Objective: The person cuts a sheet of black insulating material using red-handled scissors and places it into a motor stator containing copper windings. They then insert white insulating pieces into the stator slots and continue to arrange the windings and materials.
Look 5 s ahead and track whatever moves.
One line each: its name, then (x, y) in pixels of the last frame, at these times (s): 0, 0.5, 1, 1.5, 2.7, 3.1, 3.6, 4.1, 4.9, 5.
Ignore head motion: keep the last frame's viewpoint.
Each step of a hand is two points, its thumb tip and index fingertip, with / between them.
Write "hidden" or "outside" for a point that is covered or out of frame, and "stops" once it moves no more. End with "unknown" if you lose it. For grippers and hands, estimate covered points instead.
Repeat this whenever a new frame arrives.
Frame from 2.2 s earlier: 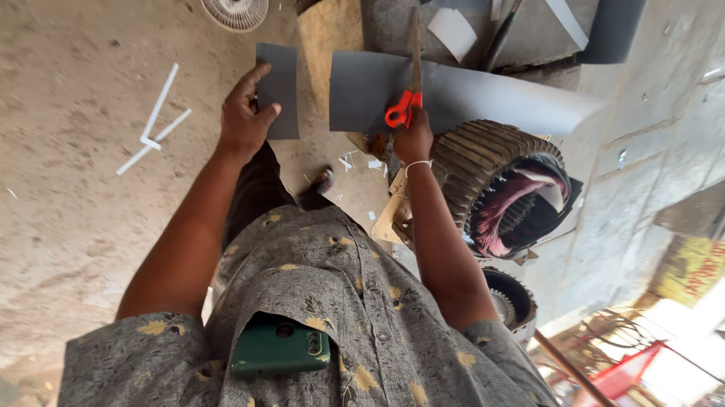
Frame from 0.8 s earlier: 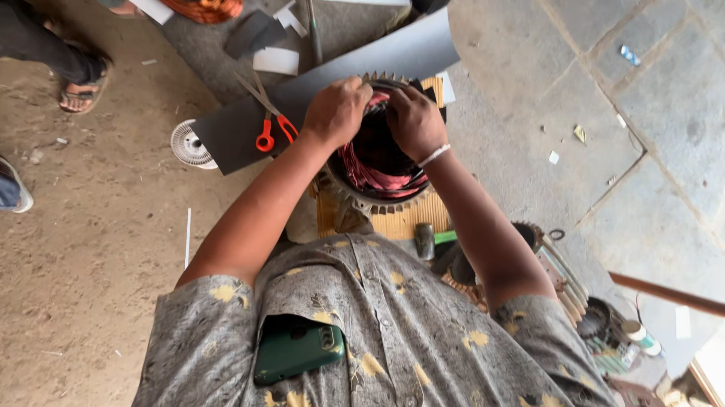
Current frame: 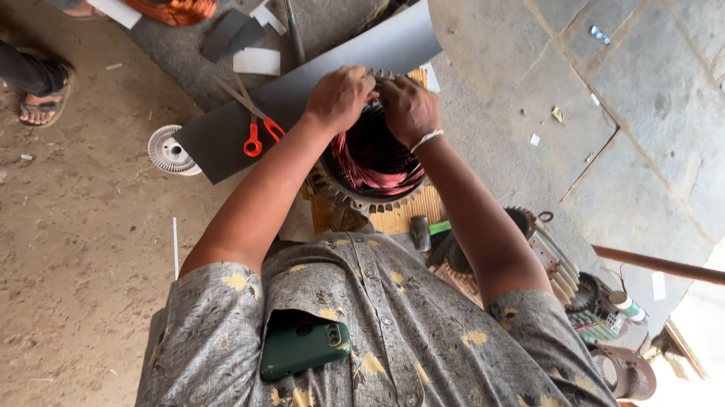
left hand: (364, 85)/(365, 87) (373, 84)/(373, 86) (352, 96)/(351, 98) (347, 93)/(348, 93) (362, 96)/(363, 84) (356, 127)/(352, 67) (357, 69)/(362, 72) (356, 86)/(350, 94) (351, 92)/(350, 95) (352, 93)/(352, 96)
right hand: (384, 95)/(381, 90) (385, 92)/(381, 92) (374, 97)/(372, 95) (376, 91)/(370, 90) (387, 108)/(380, 98) (422, 84)/(415, 83) (383, 85)/(378, 82) (381, 92)/(372, 89) (390, 100)/(384, 101) (386, 101)/(381, 101)

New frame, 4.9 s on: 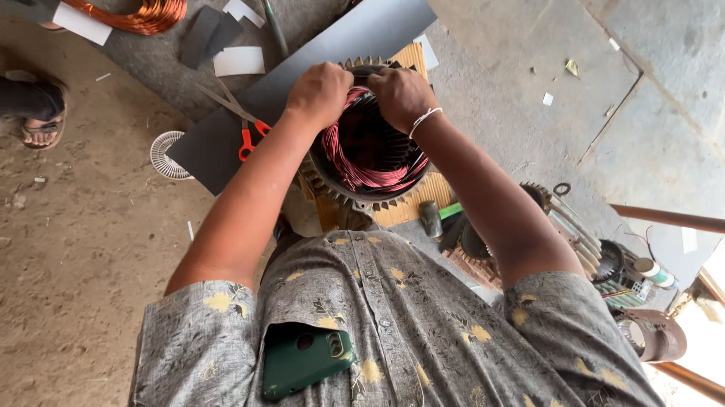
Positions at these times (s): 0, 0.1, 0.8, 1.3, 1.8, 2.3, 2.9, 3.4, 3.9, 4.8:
small black insulating piece: (361, 77) (358, 78) (381, 81) (354, 76) hidden hidden hidden hidden hidden hidden
left hand: (339, 83)/(339, 87) (340, 85)/(341, 88) (375, 83)/(367, 90) (349, 85)/(342, 91) (375, 78)/(367, 79) (384, 66)/(379, 62) (344, 66)/(344, 62) (355, 78)/(338, 65) (337, 76)/(330, 55) (326, 72)/(341, 51)
right hand: (381, 88)/(376, 89) (377, 89)/(372, 89) (386, 92)/(385, 90) (358, 81)/(353, 82) (386, 88)/(378, 77) (390, 67)/(397, 68) (361, 55)/(357, 53) (358, 65)/(354, 66) (353, 62)/(346, 61) (348, 48)/(347, 46)

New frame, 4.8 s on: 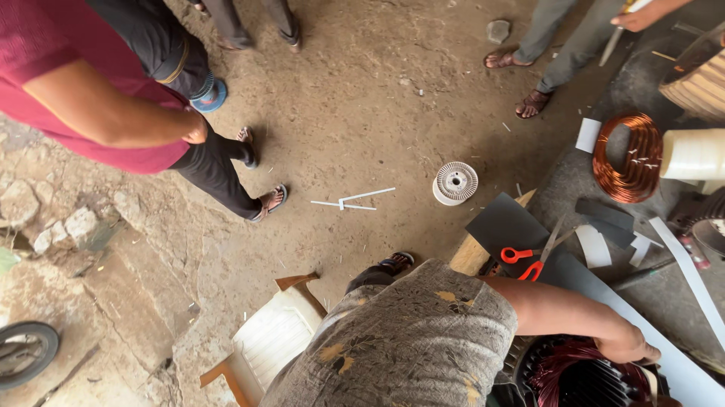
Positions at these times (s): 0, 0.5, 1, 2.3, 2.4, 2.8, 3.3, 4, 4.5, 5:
small black insulating piece: hidden hidden hidden outside (650, 406) (636, 388) (636, 388) hidden hidden hidden
white insulating card: hidden hidden hidden hidden hidden (636, 396) outside outside (476, 259) (523, 310)
left hand: (638, 363)/(665, 379) (663, 390)/(664, 381) (667, 403)/(702, 395) (641, 403)/(628, 393) (644, 399)/(632, 391) (602, 370)/(631, 389) (601, 361)/(622, 368) (470, 304)/(474, 302) (476, 246)/(481, 239) (534, 285)/(548, 279)
right hand: (653, 378)/(654, 376) (661, 395)/(661, 394) outside outside outside outside outside outside (478, 280)/(488, 280) (512, 329)/(516, 330)

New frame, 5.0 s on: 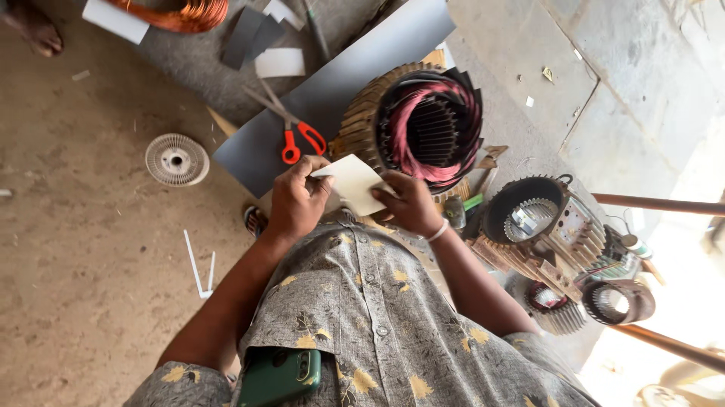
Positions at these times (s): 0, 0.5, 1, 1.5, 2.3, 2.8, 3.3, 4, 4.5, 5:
white insulating card: (356, 184) (353, 191) (355, 158) (391, 128) (391, 120) (356, 127) (378, 105) (406, 104) (362, 78) (377, 90)
left hand: (333, 174)/(327, 159) (353, 185)/(346, 173) (355, 150)/(351, 145) (378, 138)/(377, 140) (384, 127)/(381, 131) (365, 118)/(359, 117) (381, 98)/(385, 86) (404, 98)/(403, 93) (385, 106)/(378, 106) (377, 85)/(369, 87)
right hand: (372, 194)/(371, 187) (459, 163)/(469, 148) (491, 153)/(503, 144) (512, 156)/(523, 150) (480, 159)/(498, 151) (463, 150)/(481, 138) (454, 153)/(472, 140) (450, 151)/(470, 140) (445, 147)/(463, 136) (446, 146)/(462, 136)

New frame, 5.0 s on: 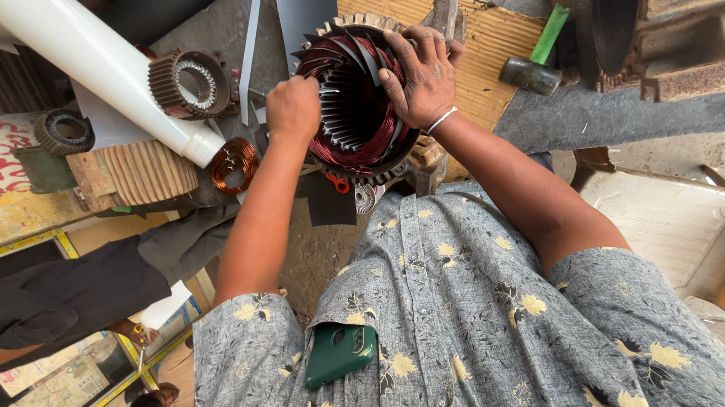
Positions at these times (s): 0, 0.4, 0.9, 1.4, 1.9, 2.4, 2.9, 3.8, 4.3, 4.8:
white insulating card: (315, 88) (306, 101) (299, 115) (314, 95) (321, 96) (319, 69) outside (307, 143) (316, 127) (277, 133)
left hand: (307, 90)/(308, 95) (292, 99)/(295, 103) (294, 119)/(288, 103) (313, 122)/(286, 132) (344, 115)/(326, 119) (344, 113)/(325, 112) (334, 127)/(316, 131) (351, 122)/(333, 118) (354, 117)/(332, 119) (351, 130)/(331, 137)
right hand: (381, 73)/(389, 32) (380, 77)/(388, 37) (386, 68)/(387, 23) (322, 61)/(313, 68) (318, 63)/(302, 79) (321, 48)/(305, 69) (300, 12)/outside (290, 130)/(295, 130) (299, 116)/(306, 114) (262, 127)/(267, 124)

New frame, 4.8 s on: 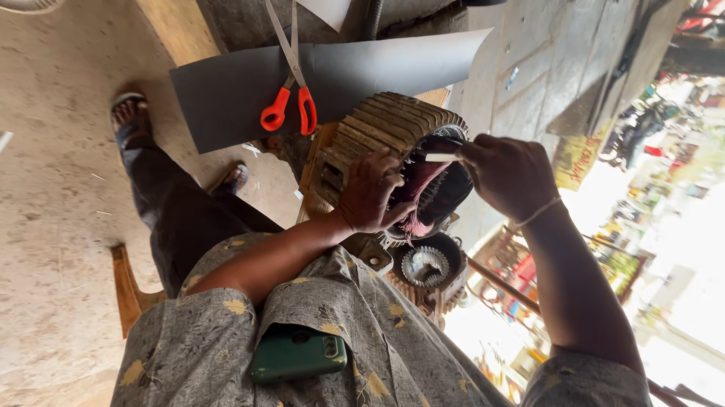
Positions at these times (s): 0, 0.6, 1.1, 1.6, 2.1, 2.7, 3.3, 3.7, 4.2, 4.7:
white insulating card: (443, 157) (410, 171) (408, 166) (439, 175) (421, 166) (425, 172) (452, 153) (414, 150) (408, 144) (410, 134)
left hand: (413, 205)/(400, 177) (402, 204)/(398, 194) (401, 203)/(400, 192) (401, 201)/(402, 189) (401, 200)/(403, 188) (400, 199)/(401, 187) (434, 158)/(433, 143) (411, 138)/(410, 138) (413, 129)/(413, 129) (419, 140)/(418, 133)
right hand: (463, 157)/(459, 156) (437, 162)/(421, 159) (430, 157)/(421, 158) (455, 178)/(448, 173) (443, 159)/(432, 160) (452, 169)/(435, 163) (512, 205)/(539, 195) (421, 210)/(440, 207) (422, 211)/(438, 206) (412, 132)/(411, 123)

